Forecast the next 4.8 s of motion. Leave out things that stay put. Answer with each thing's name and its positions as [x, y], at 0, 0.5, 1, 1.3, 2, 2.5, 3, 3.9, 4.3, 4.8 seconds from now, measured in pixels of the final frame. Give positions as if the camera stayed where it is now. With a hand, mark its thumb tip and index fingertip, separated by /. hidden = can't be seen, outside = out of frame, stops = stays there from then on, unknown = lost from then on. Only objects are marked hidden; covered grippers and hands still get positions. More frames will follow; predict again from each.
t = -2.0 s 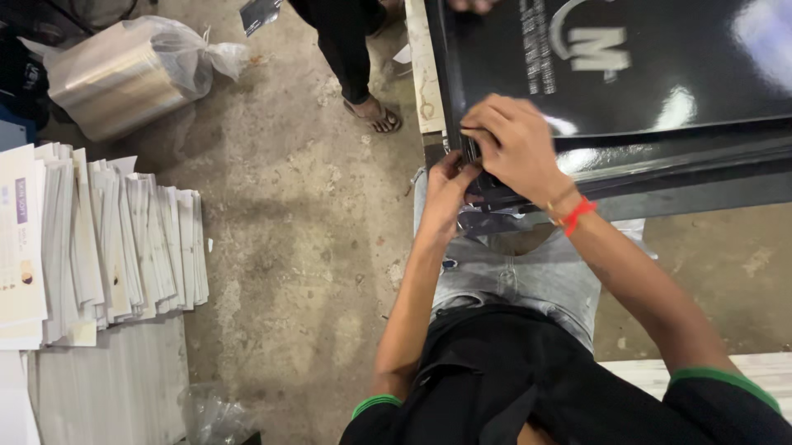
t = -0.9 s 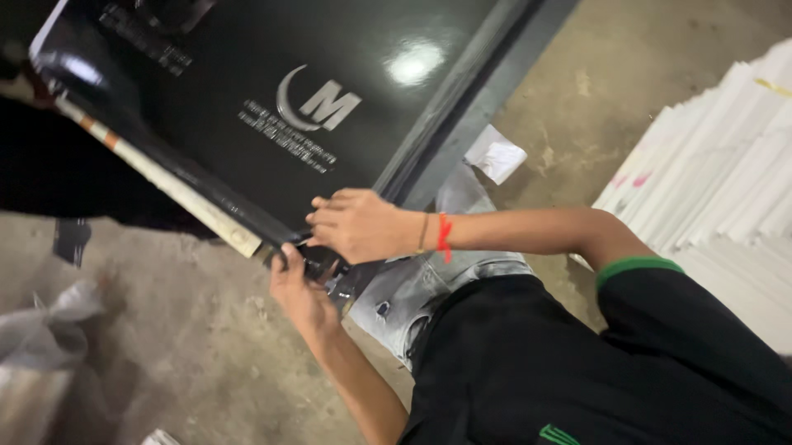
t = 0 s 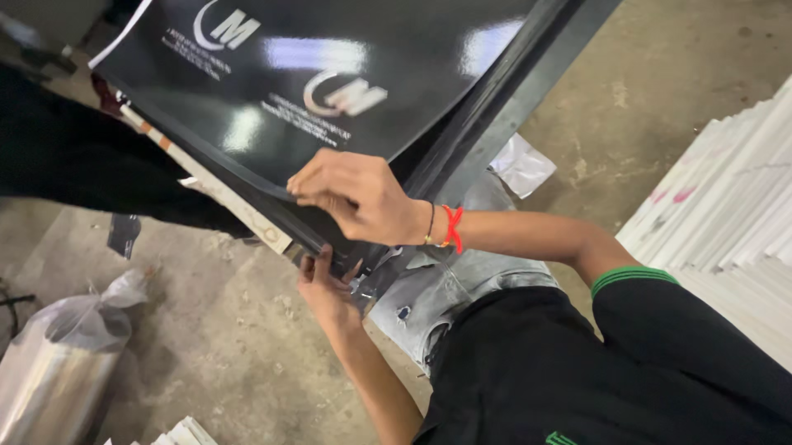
glossy black printed sheet: [322, 62] outside outside hidden hidden hidden hidden hidden hidden hidden
glossy black printed sheet: hidden hidden [403, 126] outside [380, 63] [349, 93] [349, 93] hidden hidden hidden
glossy black printed sheet: hidden hidden hidden hidden hidden hidden hidden [309, 129] [255, 146] [231, 162]
left hand: [326, 251]/[325, 245] [330, 247]/[325, 233] [319, 239]/[316, 225] [319, 238]/[318, 227] [316, 237]/[315, 222] [317, 230]/[314, 214] [317, 229]/[312, 212] [319, 228]/[319, 220] [327, 232]/[318, 221] [323, 237]/[318, 223]
right hand: [315, 203]/[313, 198] [335, 249]/[333, 233] [350, 263]/[339, 214] [358, 258]/[346, 232] [315, 168]/[312, 160] [309, 224]/[294, 218] [344, 245]/[324, 209] [335, 213]/[355, 194] [285, 212]/[292, 196] [324, 217]/[332, 201]

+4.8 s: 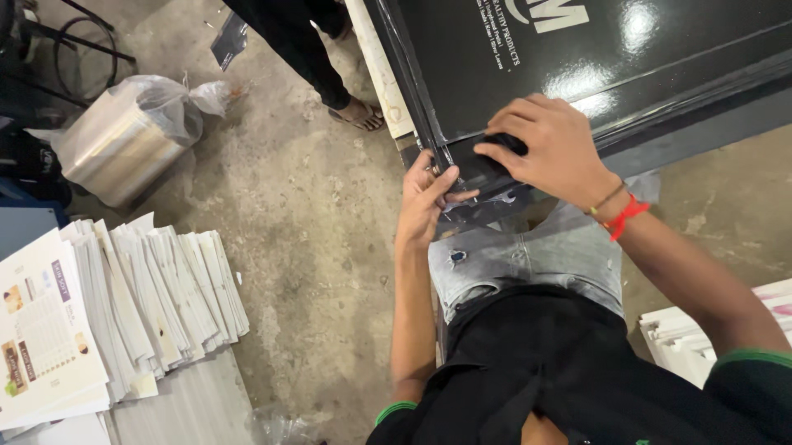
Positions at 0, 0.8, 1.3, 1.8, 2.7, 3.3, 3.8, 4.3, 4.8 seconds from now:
glossy black printed sheet: hidden hidden [603, 88] [591, 57] [617, 18] outside outside hidden hidden
glossy black printed sheet: hidden hidden hidden hidden hidden hidden [690, 35] outside outside
left hand: [456, 168]/[454, 152] [449, 166]/[456, 149] [449, 159]/[451, 151] [438, 143]/[456, 148] [467, 173]/[462, 150] [466, 167]/[461, 132] [453, 171]/[455, 146] [457, 165]/[442, 142] [464, 155]/[464, 142]
right hand: [479, 149]/[494, 136] [481, 171]/[485, 167] [476, 163]/[481, 161] [472, 164]/[468, 146] [446, 132]/[453, 124] [498, 184]/[502, 151] [499, 163]/[497, 141] [505, 149]/[505, 143] [501, 155]/[515, 154]

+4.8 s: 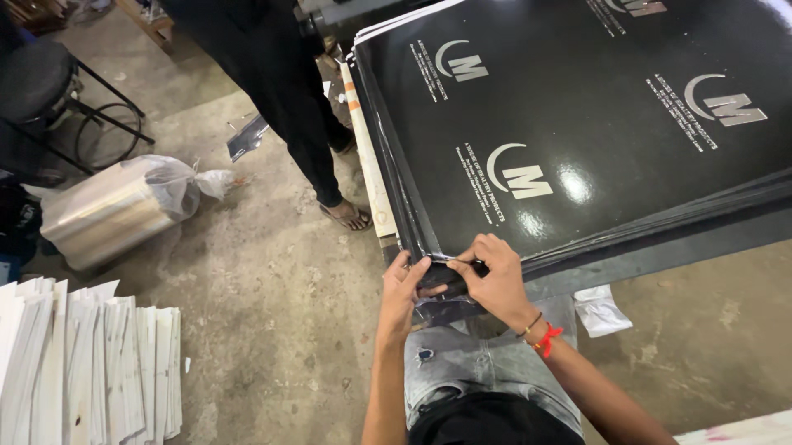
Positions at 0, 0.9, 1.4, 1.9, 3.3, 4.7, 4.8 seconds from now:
glossy black printed sheet: [588, 111] [569, 103] [569, 103] hidden hidden hidden hidden
glossy black printed sheet: hidden hidden [565, 218] [570, 125] [525, 142] hidden hidden
glossy black printed sheet: hidden hidden hidden hidden [544, 222] [559, 135] [559, 137]
left hand: [425, 259]/[427, 250] [425, 261]/[427, 245] [427, 257]/[428, 253] [416, 254]/[425, 256] [429, 255]/[424, 254] [430, 270]/[425, 251] [437, 270]/[431, 250]
right hand: [452, 263]/[462, 263] [405, 241]/[411, 231] [440, 274]/[454, 248] [449, 248]/[453, 246] [432, 278]/[443, 241] [467, 208]/[453, 192] [432, 225]/[421, 211]

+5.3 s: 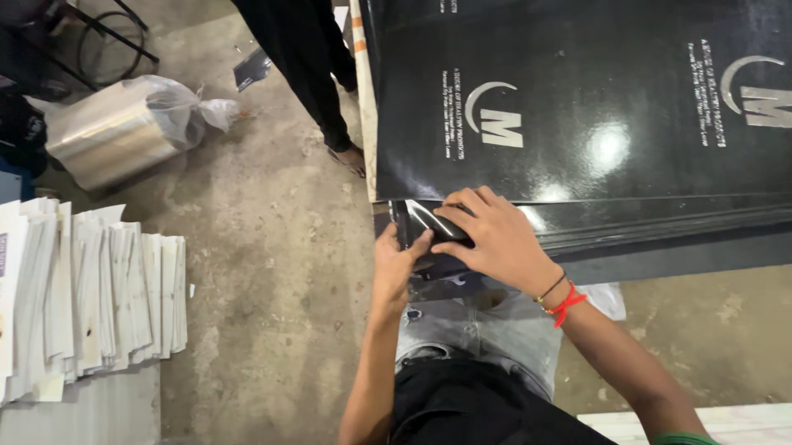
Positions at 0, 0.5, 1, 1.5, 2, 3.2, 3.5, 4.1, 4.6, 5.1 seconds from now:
left hand: [431, 231]/[423, 223] [411, 223]/[420, 218] [409, 218]/[430, 219] [397, 218]/[425, 212] [400, 222]/[429, 223] [433, 231]/[431, 222] stops
right hand: [442, 248]/[442, 216] [453, 241]/[447, 222] [464, 239]/[460, 222] [465, 238]/[464, 221] [465, 237]/[467, 221] stops

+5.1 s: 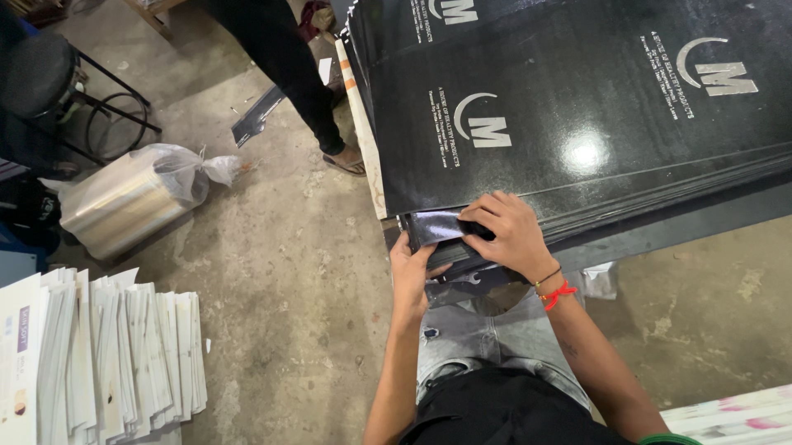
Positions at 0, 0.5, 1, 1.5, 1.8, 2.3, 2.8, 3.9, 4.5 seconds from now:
glossy black printed sheet: [575, 195] [575, 196] [575, 196] [574, 195] [573, 184] [582, 127] [575, 96] [569, 72] [569, 72]
glossy black printed sheet: hidden hidden hidden hidden hidden hidden hidden [578, 192] [587, 176]
left hand: [433, 237]/[433, 227] [434, 238]/[432, 225] [433, 236]/[432, 226] [433, 238]/[431, 224] [432, 239]/[431, 225] [419, 230]/[429, 225] [431, 235]/[434, 229] [432, 226]/[431, 225] [407, 221]/[429, 225]
right hand: [464, 235]/[464, 220] [464, 235]/[464, 221] [464, 236]/[464, 221] [463, 234]/[464, 219] [463, 234]/[464, 220] [465, 219]/[469, 210] [469, 186]/[458, 171] [456, 251]/[456, 227] [461, 230]/[463, 217]

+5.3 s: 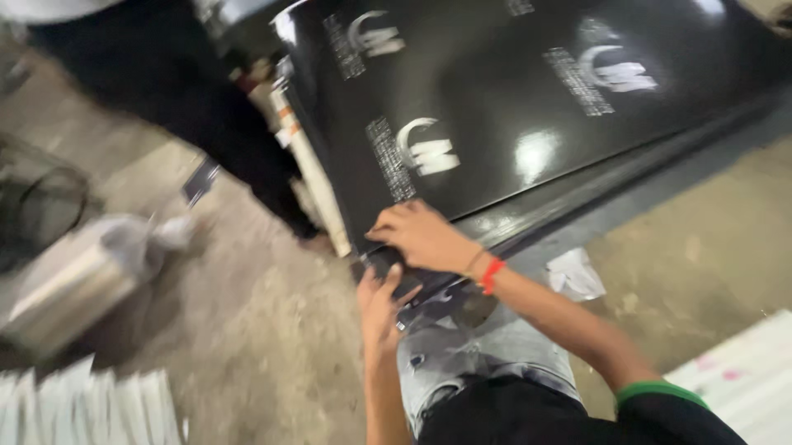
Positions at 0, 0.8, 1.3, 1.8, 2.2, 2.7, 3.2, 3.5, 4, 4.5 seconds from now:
glossy black printed sheet: [507, 87] [476, 122] [476, 122] [476, 122] hidden hidden hidden hidden hidden hidden
glossy black printed sheet: hidden [529, 202] [515, 200] [513, 183] [494, 119] [483, 122] stops
glossy black printed sheet: hidden hidden hidden hidden hidden [500, 210] [513, 203] [514, 202] [513, 195] [489, 160]
left hand: [397, 268]/[392, 256] [388, 250]/[392, 247] [393, 252]/[389, 249] [367, 252]/[391, 247] [396, 256]/[395, 250] [395, 251]/[391, 252] [376, 251]/[393, 247] [392, 255]/[388, 242] [397, 253]/[397, 241] [403, 252]/[403, 237]
right hand: [394, 250]/[367, 238] [418, 273]/[413, 250] [412, 262]/[403, 238] [421, 232]/[407, 222] [433, 185]/[403, 170] [404, 248]/[394, 224] [422, 243]/[414, 233] [422, 238]/[417, 231] [425, 238]/[419, 229] [438, 217]/[440, 215]

